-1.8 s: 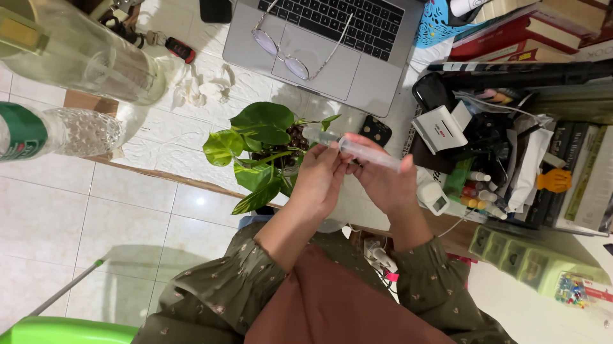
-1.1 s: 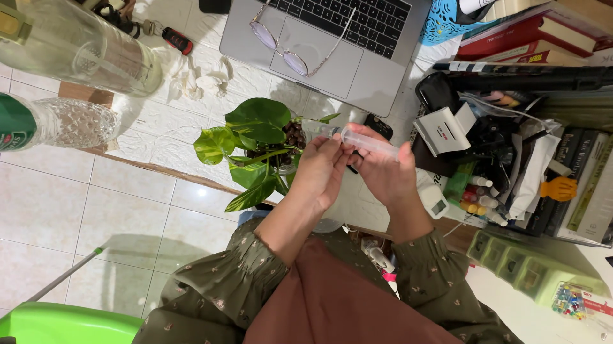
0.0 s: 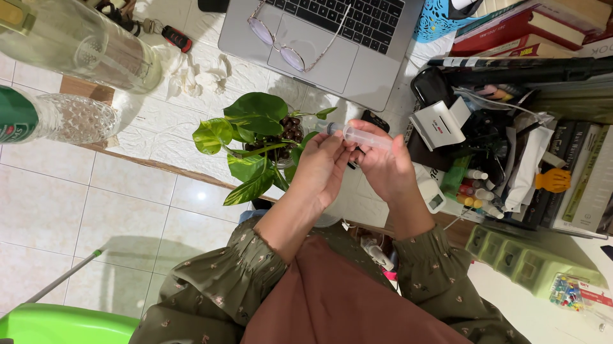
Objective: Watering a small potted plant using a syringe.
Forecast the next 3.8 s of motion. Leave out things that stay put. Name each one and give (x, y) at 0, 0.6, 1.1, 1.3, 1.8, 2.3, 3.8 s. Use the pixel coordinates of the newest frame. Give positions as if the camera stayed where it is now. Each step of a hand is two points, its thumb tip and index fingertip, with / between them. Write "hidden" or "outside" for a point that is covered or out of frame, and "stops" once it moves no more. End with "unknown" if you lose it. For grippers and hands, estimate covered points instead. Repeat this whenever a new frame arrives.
left hand: (337, 132)/(336, 133) (339, 133)/(338, 135) (339, 134)/(341, 136) (340, 137)/(342, 138) (344, 137)/(346, 138) (343, 140)/(345, 137) (350, 138)/(349, 133)
right hand: (405, 135)/(355, 124) (399, 133)/(354, 125) (393, 134)/(354, 127) (392, 133)/(356, 129) (391, 132)/(359, 130) (384, 131)/(361, 129) (377, 130)/(367, 126)

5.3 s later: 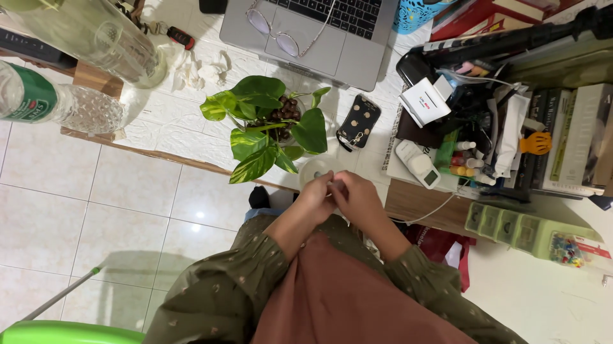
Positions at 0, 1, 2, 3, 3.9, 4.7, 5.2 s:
clear plastic syringe: (329, 183) (330, 189) (329, 192) (331, 189) (352, 175) (346, 118) (348, 115)
left hand: (329, 172)/(339, 178) (325, 170)/(329, 181) (317, 173)/(314, 169) (320, 180)/(322, 179) (283, 167)/(295, 168) (275, 149)/(283, 138) (278, 155)/(286, 147)
right hand: (332, 188)/(335, 179) (329, 198)/(337, 191) (332, 205)/(338, 198) (338, 209)/(324, 175) (389, 173)/(343, 168) (406, 110)/(342, 110) (407, 108)/(348, 108)

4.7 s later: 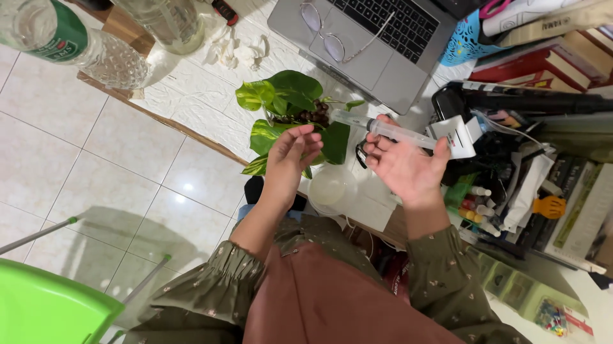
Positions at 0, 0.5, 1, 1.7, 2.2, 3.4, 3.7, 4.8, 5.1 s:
clear plastic syringe: (383, 129) (386, 127) (376, 136) (370, 138) (363, 138) (362, 139) (361, 144) (382, 139) (382, 138)
left hand: (301, 137)/(312, 130) (302, 145)/(312, 139) (291, 142)/(301, 143) (269, 138)/(278, 140) (269, 137)/(278, 139) (270, 135)/(279, 138) (272, 135)/(280, 138) (282, 136)/(292, 139) (286, 138)/(297, 140)
right hand: (449, 141)/(380, 119) (450, 138)/(387, 119) (436, 146)/(379, 128) (426, 149)/(374, 131) (415, 156)/(370, 131) (411, 157)/(373, 135) (410, 162)/(371, 140) (420, 161)/(397, 138) (417, 161)/(398, 138)

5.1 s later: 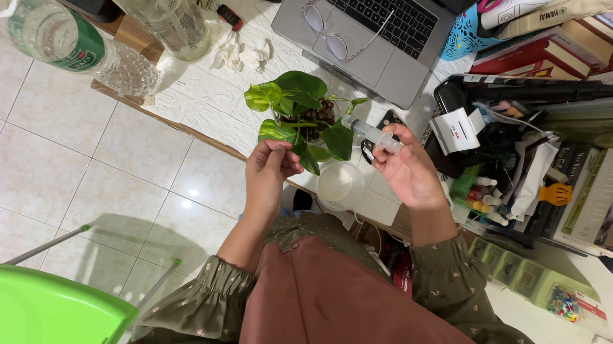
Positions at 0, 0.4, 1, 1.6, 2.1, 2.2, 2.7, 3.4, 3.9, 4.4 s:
clear plastic syringe: (373, 134) (374, 135) (374, 137) (374, 142) (374, 159) (374, 174) (353, 185) hidden hidden hidden
left hand: (279, 146)/(290, 147) (283, 146)/(292, 148) (282, 143)/(292, 145) (284, 141)/(293, 143) (268, 135)/(276, 137) (273, 139)/(279, 136) (297, 142)/(293, 127) (294, 141)/(292, 134) stops
right hand: (410, 151)/(389, 132) (407, 152)/(390, 133) (401, 153)/(392, 137) (399, 158)/(393, 145) (398, 167)/(390, 157) (391, 175)/(385, 170) (358, 188)/(359, 184) (356, 167)/(350, 143) (336, 173)/(329, 143) (328, 173)/(328, 144)

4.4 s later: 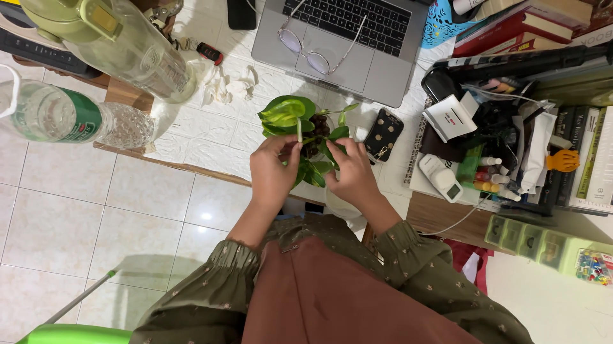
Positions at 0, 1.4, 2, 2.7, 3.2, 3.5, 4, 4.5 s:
small potted pothos plant: (309, 134) (309, 134) (309, 134) (309, 134) (309, 134) (309, 134) (309, 134) (291, 175)
small brown clay pebble: hidden (267, 106) hidden hidden (314, 223) hidden hidden hidden
left hand: (299, 144)/(297, 137) (258, 125)/(260, 121) (271, 123)/(275, 117) (287, 199)/(276, 190) (314, 229)/(297, 212) (296, 215)/(290, 197) (244, 162)/(245, 154) (248, 139)/(260, 144)
right hand: (333, 173)/(329, 142) (319, 98)/(309, 89) (306, 106)/(294, 103) (364, 181)/(360, 179) (321, 242)/(322, 229) (336, 202)/(339, 194) (331, 194)/(332, 188) (304, 239)/(299, 238)

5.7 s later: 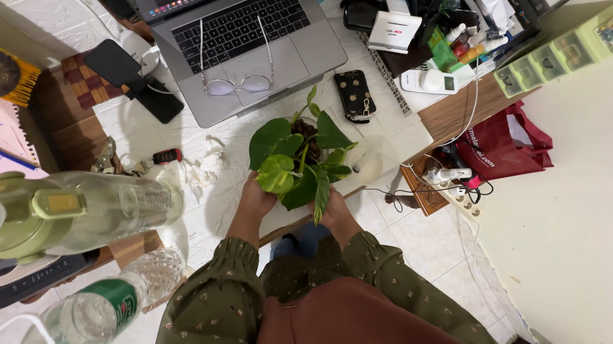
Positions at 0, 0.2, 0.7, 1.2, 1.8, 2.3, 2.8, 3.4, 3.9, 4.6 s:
small potted pothos plant: (301, 153) (298, 146) (285, 139) (295, 134) (398, 103) (587, 78) outside outside outside hidden
left hand: (265, 167)/(271, 159) (263, 161)/(270, 153) (255, 153)/(269, 150) (253, 149)/(267, 143) (321, 110)/(335, 106) (469, 86)/(478, 71) (600, 43)/outside outside outside unknown
right hand: (323, 177)/(310, 172) (324, 172)/(313, 168) (310, 171)/(297, 167) (317, 167)/(307, 156) (393, 150)/(384, 135) (543, 144)/(537, 131) outside outside outside unknown

